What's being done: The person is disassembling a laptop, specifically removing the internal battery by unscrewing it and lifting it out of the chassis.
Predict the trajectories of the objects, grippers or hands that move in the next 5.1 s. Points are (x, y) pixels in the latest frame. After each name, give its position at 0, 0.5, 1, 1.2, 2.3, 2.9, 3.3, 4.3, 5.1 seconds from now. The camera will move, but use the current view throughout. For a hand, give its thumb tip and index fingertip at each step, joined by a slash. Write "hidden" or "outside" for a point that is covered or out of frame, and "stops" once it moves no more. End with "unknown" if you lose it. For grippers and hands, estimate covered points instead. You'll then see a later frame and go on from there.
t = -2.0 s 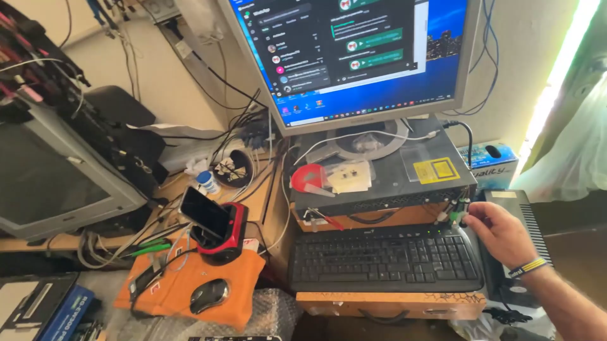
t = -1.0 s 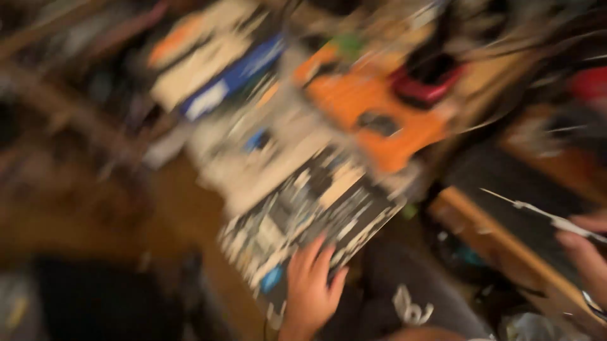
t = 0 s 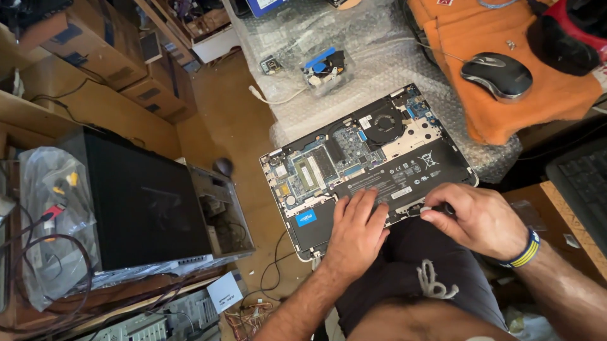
open laptop: (366, 167) (368, 167) (365, 167) (366, 166) (365, 168) (365, 167) (365, 161) (364, 163) (358, 155)
silver and black precision screwdriver: (427, 209) (422, 209) (405, 207) (402, 208) (398, 211) (411, 212) (463, 197) (484, 180) (482, 165)
left hand: (384, 231)/(384, 207) (383, 231)/(382, 208) (387, 215)/(390, 207) (388, 212)/(392, 205) (411, 219)/(393, 217) (375, 231)/(369, 213) (369, 229)/(357, 209) (274, 182)/(270, 178) (269, 167)/(268, 162)
right hand: (425, 217)/(431, 202) (420, 217)/(428, 203) (405, 216)/(415, 200) (401, 219)/(410, 202) (397, 220)/(413, 210) (416, 220)/(417, 210) (465, 207)/(462, 190) (475, 180)/(473, 174) (473, 168)/(465, 170)

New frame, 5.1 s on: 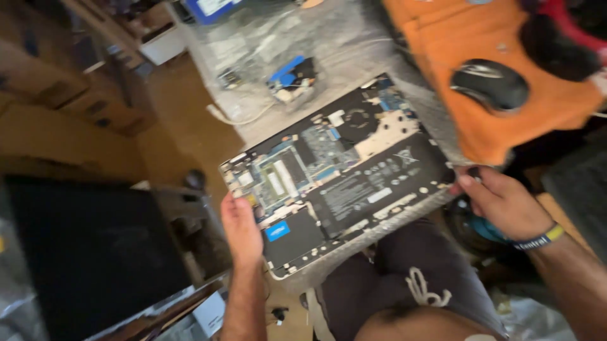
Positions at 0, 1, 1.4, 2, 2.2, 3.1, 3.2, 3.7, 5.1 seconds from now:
black laptop battery: (379, 189) (389, 177) stops
silver and black precision screwdriver: (473, 173) outside outside outside outside outside outside outside hidden
green and black screwdriver: hidden hidden outside outside outside outside outside outside (434, 242)
left hand: (239, 200)/(236, 191) (517, 272)/(515, 274) outside outside outside outside outside outside (419, 259)/(428, 255)
right hand: (465, 179)/(455, 181) outside outside outside outside outside outside outside (451, 258)/(454, 235)

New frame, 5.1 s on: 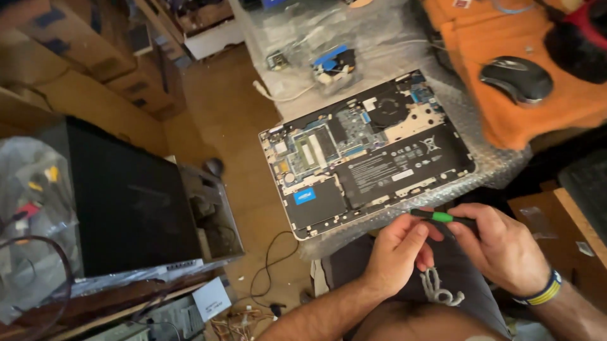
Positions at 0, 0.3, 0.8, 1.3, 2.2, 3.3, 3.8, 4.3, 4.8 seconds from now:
green and black screwdriver: (440, 217) (437, 209) (436, 206) (424, 193) hidden hidden hidden hidden hidden
left hand: (425, 226)/(433, 225) (427, 227)/(425, 216) (426, 226)/(424, 212) (417, 224)/(420, 214) (419, 204)/(406, 194) (413, 202)/(413, 191) (418, 203)/(410, 187) (415, 206)/(402, 188) (394, 200)/(390, 195)
right hand: (455, 230)/(459, 211) (447, 218)/(454, 203) (445, 215)/(451, 202) (426, 200)/(446, 193) (406, 206)/(411, 199) (402, 202)/(401, 195) (396, 200)/(402, 186) (398, 199)/(404, 190) (413, 197)/(408, 193)

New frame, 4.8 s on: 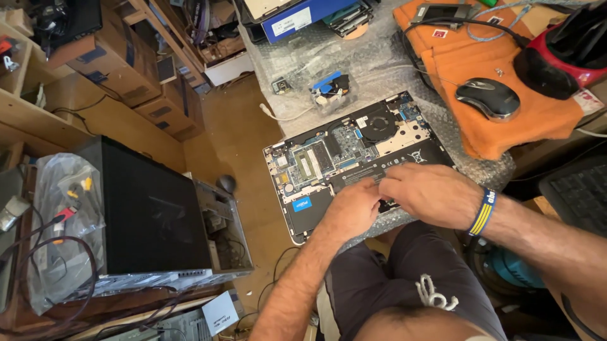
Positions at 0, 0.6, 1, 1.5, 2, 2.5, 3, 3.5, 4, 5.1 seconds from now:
green and black screwdriver: hidden hidden (398, 190) (427, 173) (432, 164) (452, 164) (536, 113) (539, 56) (523, 44) (487, 62)
left hand: (382, 205)/(378, 201) (385, 212)/(383, 202) (387, 206)/(382, 202) (363, 183)/(364, 182) (363, 101)/(364, 106) (463, 46)/(464, 47) (470, 42)/(468, 46) (471, 52)/(466, 56) (458, 45)/(464, 45) (416, 77)/(412, 73)
right hand: (394, 200)/(390, 196) (403, 199)/(398, 192) (405, 197)/(398, 186) (428, 181)/(433, 168) (436, 166)/(445, 165) (457, 162)/(462, 157) (552, 113)/(546, 95) (546, 61)/(549, 56) (525, 49)/(536, 39) (502, 58)/(505, 67)

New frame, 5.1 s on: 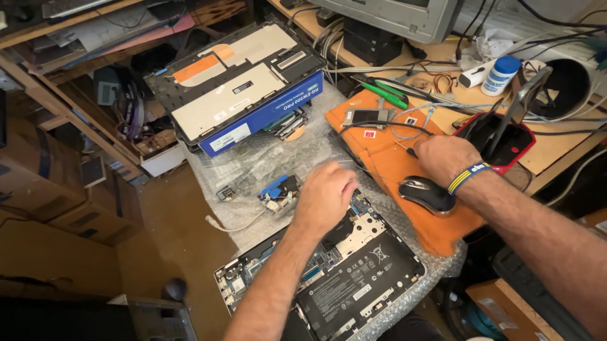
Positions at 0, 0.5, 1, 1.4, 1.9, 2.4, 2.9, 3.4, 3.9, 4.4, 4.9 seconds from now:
black laptop battery: (356, 282) (356, 282) (356, 282) (356, 282) (358, 283) (361, 280) (363, 280) (365, 278) (370, 267) stops
green and black screwdriver: (413, 152) (414, 166) (414, 165) (414, 165) (414, 165) (414, 165) (414, 165) (414, 165) (414, 165) (414, 165) hidden
left hand: (359, 184)/(355, 180) (305, 277)/(302, 267) outside outside outside/(316, 340) outside/(326, 333) outside/(325, 340) outside/(309, 340) (271, 319)/(269, 329) (273, 320)/(278, 319) (277, 317)/(282, 314)
right hand: (425, 153)/(430, 159) (425, 172)/(436, 167) (461, 201)/(458, 184) (400, 295)/(395, 270) (416, 286)/(411, 258) (409, 277)/(408, 249) (406, 250)/(409, 246) (412, 240)/(411, 239) (409, 237)/(408, 240) (408, 237)/(408, 238) (411, 238)/(408, 229)

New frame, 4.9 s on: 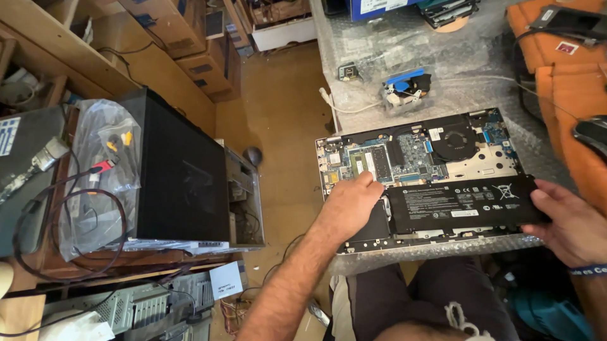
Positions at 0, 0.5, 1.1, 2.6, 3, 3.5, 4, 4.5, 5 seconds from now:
black laptop battery: (463, 204) (459, 207) (441, 194) (441, 194) (441, 194) (441, 194) (461, 208) (466, 209) (490, 209)
left hand: (361, 199)/(368, 199) (359, 196)/(365, 198) (350, 216)/(347, 208) (362, 223)/(358, 213) (365, 224)/(357, 213) (387, 243)/(375, 225) (425, 279)/(414, 242) (423, 278)/(410, 243) (409, 246)/(402, 212)
right hand: (534, 193)/(532, 184) (517, 200)/(531, 194) (450, 217)/(457, 202) (367, 192)/(374, 195) (371, 196)/(377, 196) (430, 220)/(434, 192) (513, 226)/(535, 197) (542, 209)/(535, 203) (588, 211)/(568, 201)

